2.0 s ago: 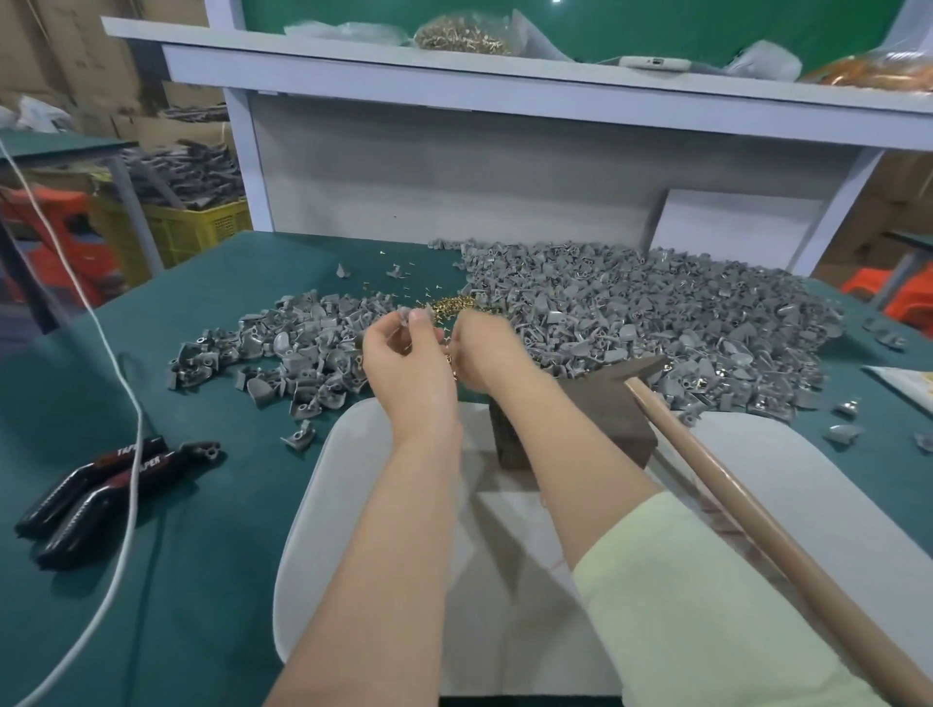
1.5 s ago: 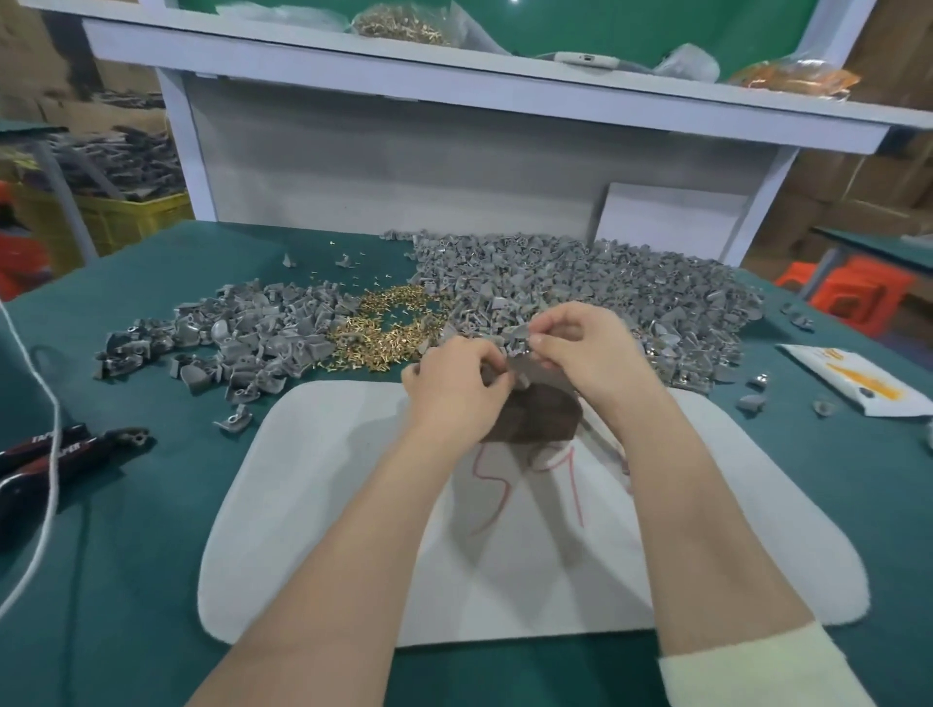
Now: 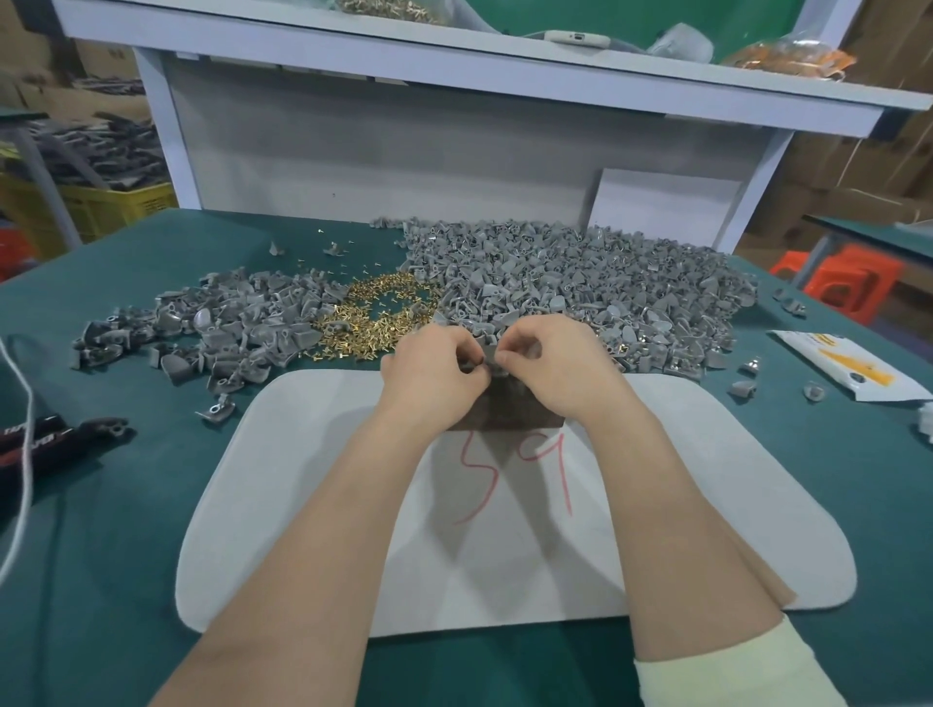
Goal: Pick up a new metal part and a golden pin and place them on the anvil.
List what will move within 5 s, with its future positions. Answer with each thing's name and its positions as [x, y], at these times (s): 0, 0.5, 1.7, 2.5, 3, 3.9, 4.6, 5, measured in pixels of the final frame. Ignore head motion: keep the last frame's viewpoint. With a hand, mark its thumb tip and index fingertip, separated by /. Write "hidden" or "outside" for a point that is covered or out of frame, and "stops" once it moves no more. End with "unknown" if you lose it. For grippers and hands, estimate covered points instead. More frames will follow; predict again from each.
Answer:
hammer with wooden handle: [751, 558] [751, 558] [751, 558] [751, 558] [751, 558] [751, 558] [751, 558] [618, 415]
left hand: [486, 368]/[489, 360] [489, 364]/[484, 362] [489, 361]/[490, 361] [486, 359]/[490, 360] [488, 359]/[487, 362] [489, 354]/[484, 359] [486, 359]/[485, 367] [481, 359]/[481, 378]
right hand: [496, 350]/[494, 357] [495, 351]/[498, 356] [498, 350]/[493, 354] [501, 350]/[496, 354] [507, 352]/[497, 350] [507, 346]/[497, 347] [500, 350]/[495, 357] [566, 376]/[583, 392]

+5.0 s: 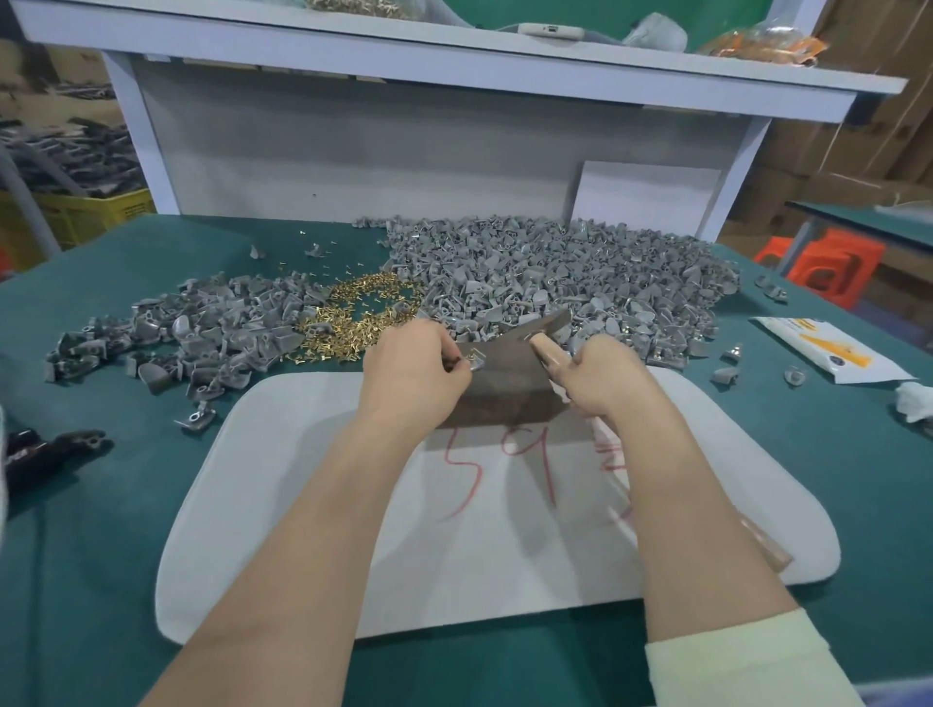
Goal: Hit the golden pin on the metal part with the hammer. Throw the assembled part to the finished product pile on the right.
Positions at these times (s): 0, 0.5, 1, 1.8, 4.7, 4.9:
hammer with wooden handle: [598, 408] [567, 301] [594, 372] [600, 414] [578, 434] [578, 434]
small grey metal part: [472, 357] [452, 353] [446, 360] [449, 354] hidden hidden
left hand: [463, 357]/[464, 376] [441, 355]/[441, 370] [442, 358]/[441, 371] [440, 352]/[442, 367] [322, 266]/[314, 267] [333, 265]/[328, 260]
right hand: [550, 371]/[568, 385] [533, 298]/[520, 229] [509, 351]/[478, 301] [561, 339]/[562, 345] [323, 324]/[323, 333] [380, 292]/[380, 302]

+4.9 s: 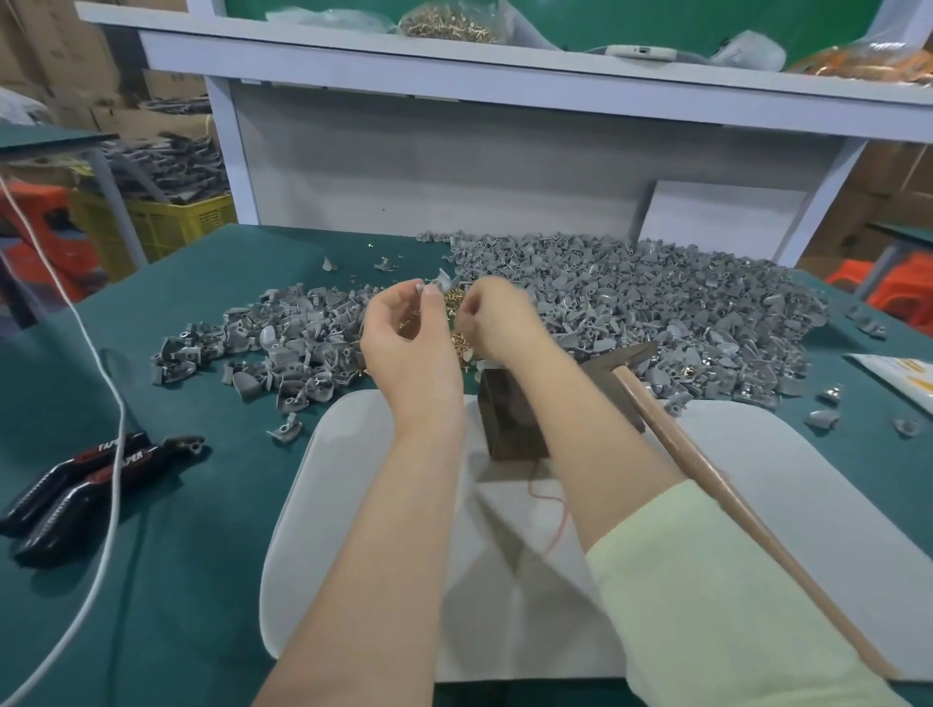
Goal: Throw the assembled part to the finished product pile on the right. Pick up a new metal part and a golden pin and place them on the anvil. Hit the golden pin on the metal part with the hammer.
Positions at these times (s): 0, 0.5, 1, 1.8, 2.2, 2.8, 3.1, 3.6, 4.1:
hammer with wooden handle: [720, 490] [720, 490] [720, 490] [720, 490] [713, 462] [705, 433] [707, 385] [728, 352] [728, 421]
small grey metal part: [436, 284] [574, 380] [561, 385] [558, 384] [557, 384] [549, 383] [540, 378] [540, 377] [538, 384]
left hand: [430, 287]/[428, 283] [567, 381]/[568, 381] [561, 383]/[557, 378] [561, 382]/[555, 387] [558, 382]/[556, 389] [535, 376]/[540, 392] [526, 375]/[529, 385] [521, 374]/[525, 392] [524, 379]/[527, 393]
right hand: [462, 312]/[460, 321] [587, 360]/[585, 361] [570, 372]/[564, 381] [573, 367]/[566, 367] [567, 371]/[563, 382] [647, 380]/[657, 400] [627, 352]/[606, 295] [635, 326]/[616, 262] [612, 379]/[575, 330]

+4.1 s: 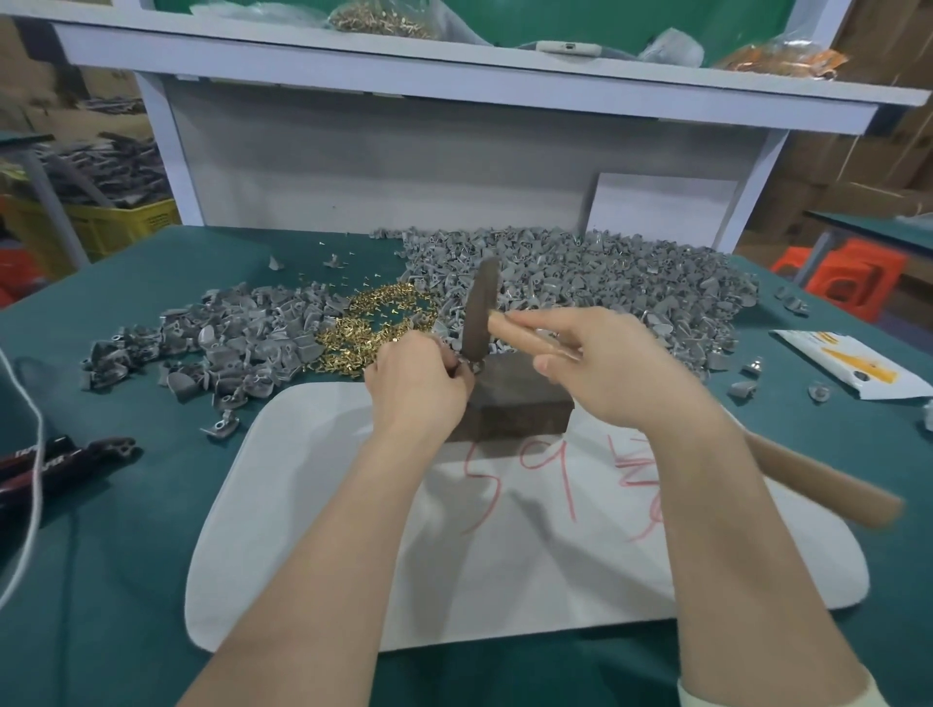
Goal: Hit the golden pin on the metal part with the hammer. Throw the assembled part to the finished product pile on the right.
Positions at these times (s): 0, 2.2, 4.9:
hammer with wooden handle: [620, 382] [759, 562] [759, 562]
small grey metal part: hidden [380, 277] [335, 273]
left hand: [459, 362]/[461, 374] [356, 263]/[372, 261] [333, 284]/[326, 275]
right hand: [537, 355]/[501, 310] [383, 268]/[383, 274] [338, 326]/[338, 334]

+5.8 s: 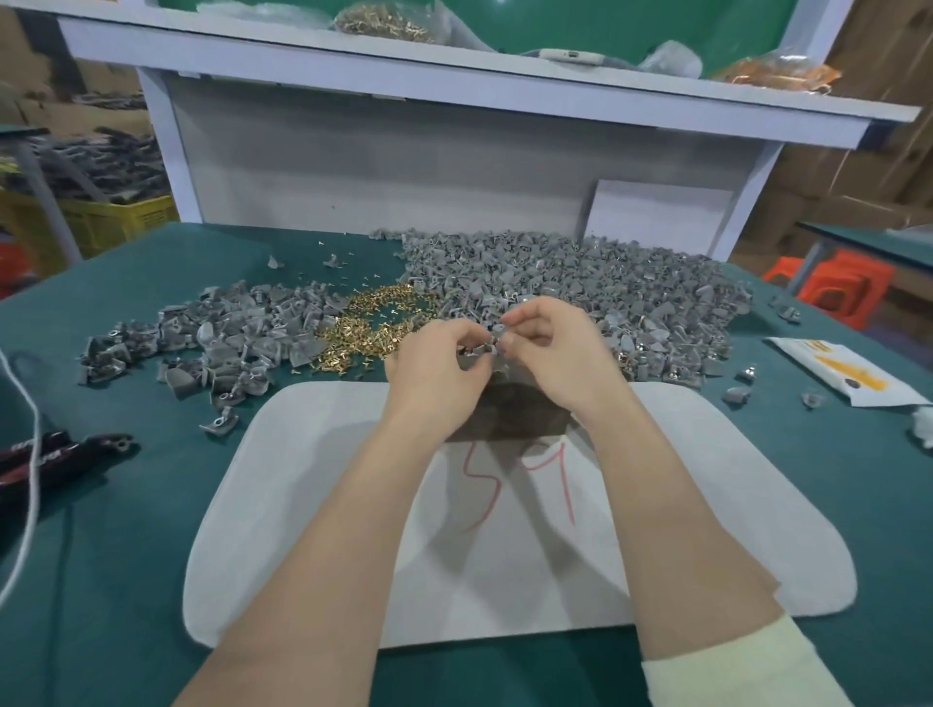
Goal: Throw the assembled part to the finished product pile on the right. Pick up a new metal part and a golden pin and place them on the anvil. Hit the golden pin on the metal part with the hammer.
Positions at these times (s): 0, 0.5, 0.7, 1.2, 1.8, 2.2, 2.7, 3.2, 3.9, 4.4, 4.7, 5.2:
hammer with wooden handle: [758, 568] [758, 568] [758, 568] [758, 568] [758, 568] [758, 568] [758, 568] [758, 568] [758, 568] [614, 421] [603, 357] [603, 328]
small grey metal part: [491, 346] [486, 348] [486, 348] [494, 372] [490, 371] [497, 369] [490, 369] [490, 370] [490, 372] [494, 372] [468, 366] [462, 365]
left hand: [490, 349]/[493, 334] [487, 336]/[490, 341] [490, 333]/[496, 337] [491, 372]/[494, 367] [486, 375]/[488, 369] [487, 372]/[490, 372] [485, 373]/[488, 369] [487, 373]/[487, 372] [487, 372]/[488, 372] [485, 370]/[485, 380] [457, 362]/[459, 367] [455, 363]/[455, 378]
right hand: [501, 338]/[501, 323] [498, 335]/[499, 325] [500, 333]/[495, 338] [502, 362]/[501, 366] [499, 363]/[494, 365] [512, 353]/[498, 360] [497, 359]/[496, 369] [504, 360]/[498, 372] [498, 360]/[499, 376] [577, 383]/[578, 404] [555, 346]/[538, 312] [559, 315]/[543, 251]

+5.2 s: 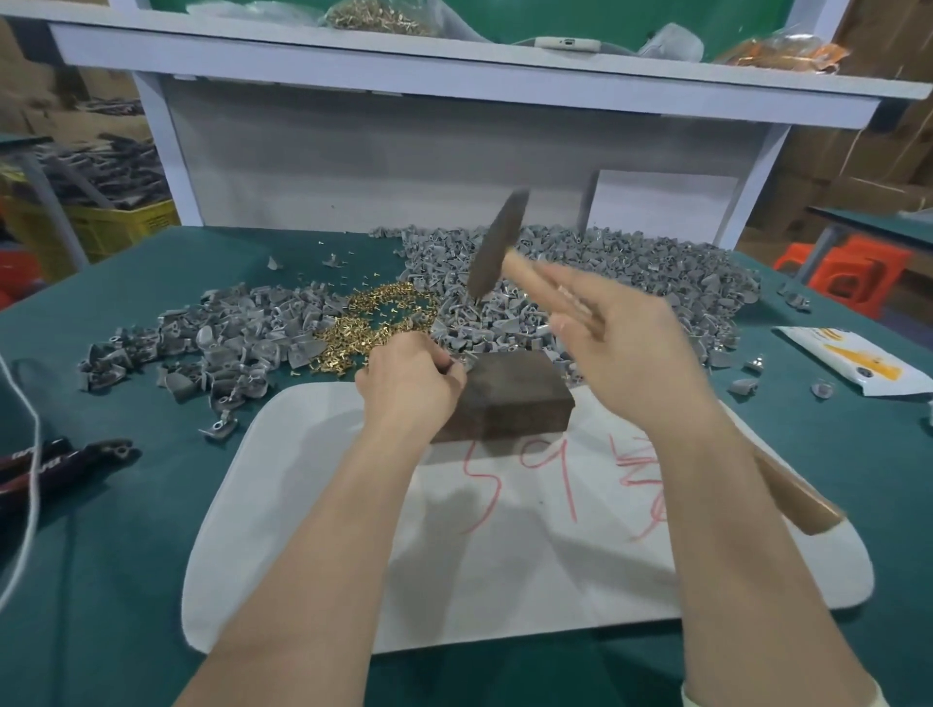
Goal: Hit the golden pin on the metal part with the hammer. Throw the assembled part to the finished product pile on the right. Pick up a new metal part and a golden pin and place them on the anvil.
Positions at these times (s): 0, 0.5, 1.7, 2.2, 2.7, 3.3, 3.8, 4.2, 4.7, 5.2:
hammer with wooden handle: [595, 324] [602, 382] hidden [599, 438] stops
small grey metal part: [461, 363] [459, 367] [518, 265] hidden hidden hidden hidden hidden hidden hidden
small grey metal part: hidden hidden hidden hidden [359, 299] [321, 287] [433, 291] [501, 337] [505, 342] [489, 362]
left hand: [453, 361]/[454, 376] [455, 364]/[454, 376] [438, 305]/[421, 285] [330, 279]/[315, 249] [361, 291]/[366, 295] [313, 289]/[315, 294] [411, 280]/[414, 292] [484, 352]/[493, 345] [499, 353]/[511, 321] [482, 369]/[476, 372]
right hand: [556, 310]/[538, 245] [531, 356]/[499, 308] [493, 264]/[510, 248] unknown

